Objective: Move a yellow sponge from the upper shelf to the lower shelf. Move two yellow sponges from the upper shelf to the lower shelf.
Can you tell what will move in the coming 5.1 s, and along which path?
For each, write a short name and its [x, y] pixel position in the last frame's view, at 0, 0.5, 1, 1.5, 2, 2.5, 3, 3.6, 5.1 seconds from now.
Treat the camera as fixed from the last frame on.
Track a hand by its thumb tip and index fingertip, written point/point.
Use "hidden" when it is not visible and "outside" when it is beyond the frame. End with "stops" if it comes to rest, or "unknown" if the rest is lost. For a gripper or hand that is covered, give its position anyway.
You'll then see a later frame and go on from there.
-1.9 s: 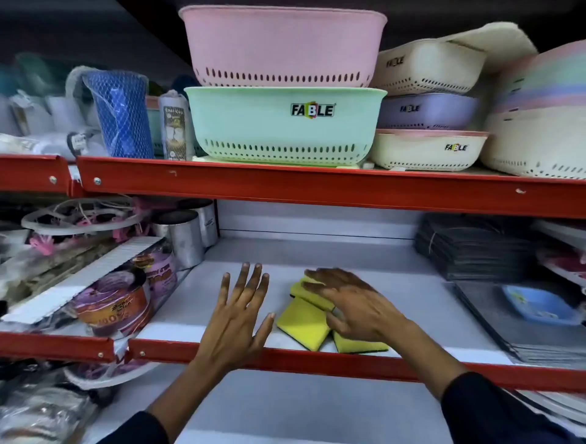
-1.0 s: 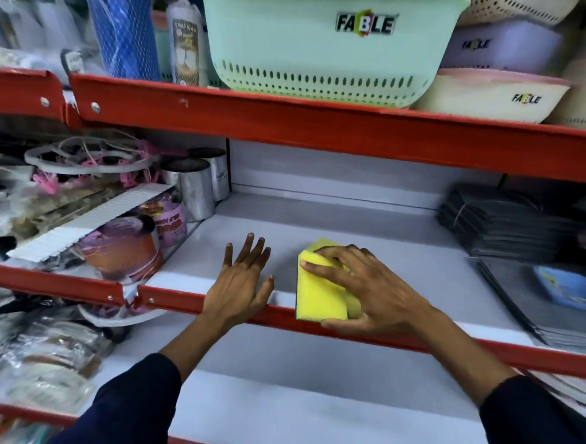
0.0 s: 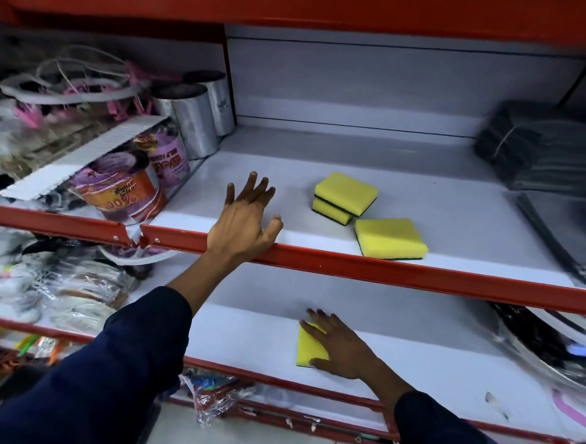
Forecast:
yellow sponge: [390, 238] [376, 235] [394, 223] [383, 318] [352, 353] [346, 353] stops
yellow sponge: [346, 193] [346, 193] [346, 193] [346, 193] [346, 193] [346, 193] [346, 193] [368, 200] [386, 359]
right hand: [309, 359]/[302, 317] [355, 236]/[371, 204] [371, 229]/[405, 199] [373, 347]/[358, 301] [348, 376]/[342, 326] [345, 328]/[334, 303] [332, 203]/[352, 166] [355, 209]/[376, 163] [383, 315]/[392, 300]

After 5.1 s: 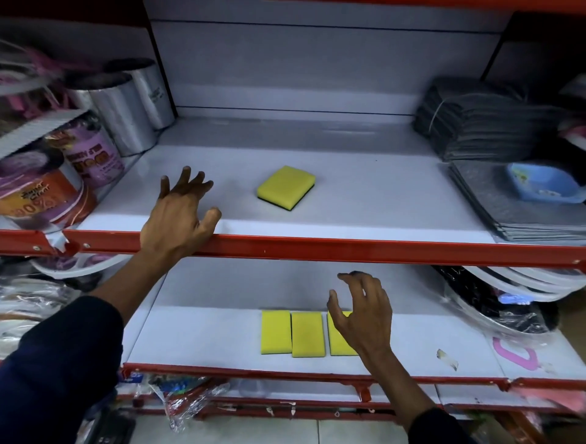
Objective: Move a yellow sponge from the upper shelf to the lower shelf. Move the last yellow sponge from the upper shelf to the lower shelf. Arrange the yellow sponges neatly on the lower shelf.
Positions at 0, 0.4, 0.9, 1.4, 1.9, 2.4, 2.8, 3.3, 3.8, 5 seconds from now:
yellow sponge: [308, 334] [308, 334] [308, 334] [308, 334] [308, 334] [308, 334] [308, 334] [308, 334] [306, 335] [311, 350]
yellow sponge: [342, 333] [342, 333] [342, 333] [342, 333] [342, 333] [342, 333] [342, 333] [346, 331] [343, 348] [343, 351]
yellow sponge: [286, 187] [286, 187] [276, 184] [342, 252] [380, 323] [379, 335] [378, 334] [378, 339] [380, 350] [378, 351]
left hand: [213, 208]/[209, 182] [215, 209]/[211, 182] [212, 207]/[209, 179] [212, 208]/[208, 180] [213, 207]/[210, 182] [215, 211]/[215, 184] [318, 307]/[326, 272] [347, 335]/[347, 318] [338, 361]/[341, 340] [307, 362]/[310, 331]
right hand: [333, 291]/[342, 276] [306, 210]/[317, 191] [263, 201]/[281, 162] [329, 286]/[329, 223] [376, 352]/[374, 297] [377, 356]/[378, 305] [380, 333]/[377, 310] [378, 349]/[375, 328] [377, 360]/[373, 339] [367, 365]/[362, 339]

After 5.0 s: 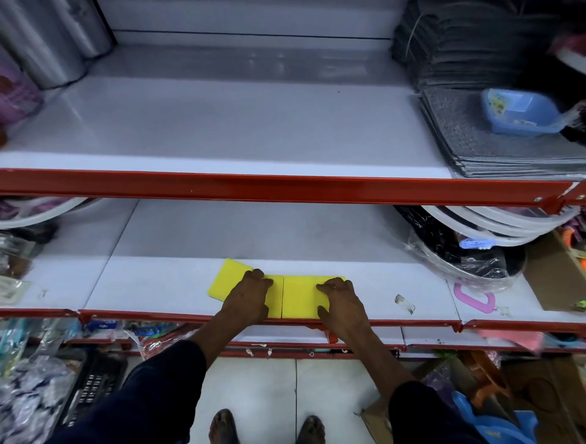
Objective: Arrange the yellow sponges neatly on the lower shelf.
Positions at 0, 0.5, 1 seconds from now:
yellow sponge: [229, 280] [232, 280] [231, 294]
left hand: [262, 308]/[268, 279] [228, 298]/[238, 270] [241, 306]/[242, 280]

